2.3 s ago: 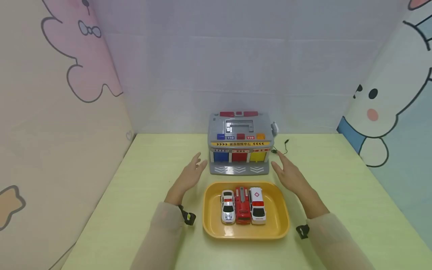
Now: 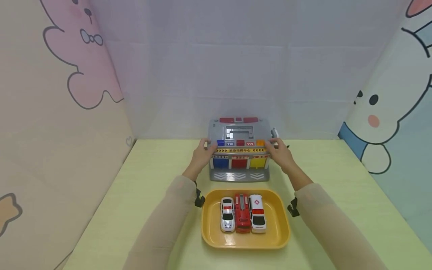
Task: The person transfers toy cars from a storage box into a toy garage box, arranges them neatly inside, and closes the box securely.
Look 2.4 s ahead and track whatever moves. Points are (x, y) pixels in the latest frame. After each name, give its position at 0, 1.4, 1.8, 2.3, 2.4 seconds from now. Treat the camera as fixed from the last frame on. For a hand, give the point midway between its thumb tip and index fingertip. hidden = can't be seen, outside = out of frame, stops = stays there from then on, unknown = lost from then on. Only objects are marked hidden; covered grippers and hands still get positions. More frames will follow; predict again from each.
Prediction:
right hand: (266, 141) (266, 141) (269, 147) (273, 158) (274, 161)

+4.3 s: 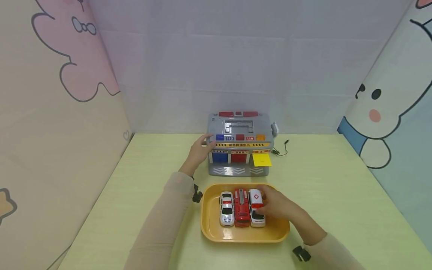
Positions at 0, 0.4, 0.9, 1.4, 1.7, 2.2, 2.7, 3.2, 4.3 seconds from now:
white toy ambulance: (257, 208) (256, 209) (255, 209) (254, 208) (256, 206) (260, 205) (267, 203) (274, 198) (284, 185)
right hand: (254, 201) (253, 202) (253, 202) (252, 200) (254, 199) (257, 198) (265, 194) (273, 190) (283, 177)

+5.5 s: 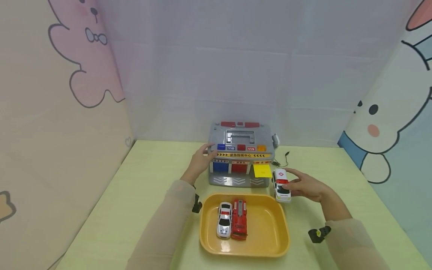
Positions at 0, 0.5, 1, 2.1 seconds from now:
white toy ambulance: (281, 185) (276, 183) (273, 182) (262, 185)
right hand: (281, 178) (276, 176) (274, 173) (263, 176)

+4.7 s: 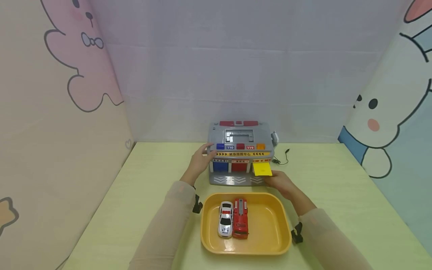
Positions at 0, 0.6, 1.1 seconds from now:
right hand: (261, 177) (265, 174) (272, 159)

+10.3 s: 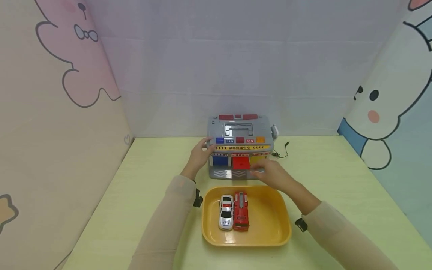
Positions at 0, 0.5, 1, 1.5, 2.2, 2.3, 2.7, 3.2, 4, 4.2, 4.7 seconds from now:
right hand: (249, 173) (249, 181) (248, 189) (250, 188) (250, 189) (250, 189) (249, 188) (249, 193) (240, 207) stops

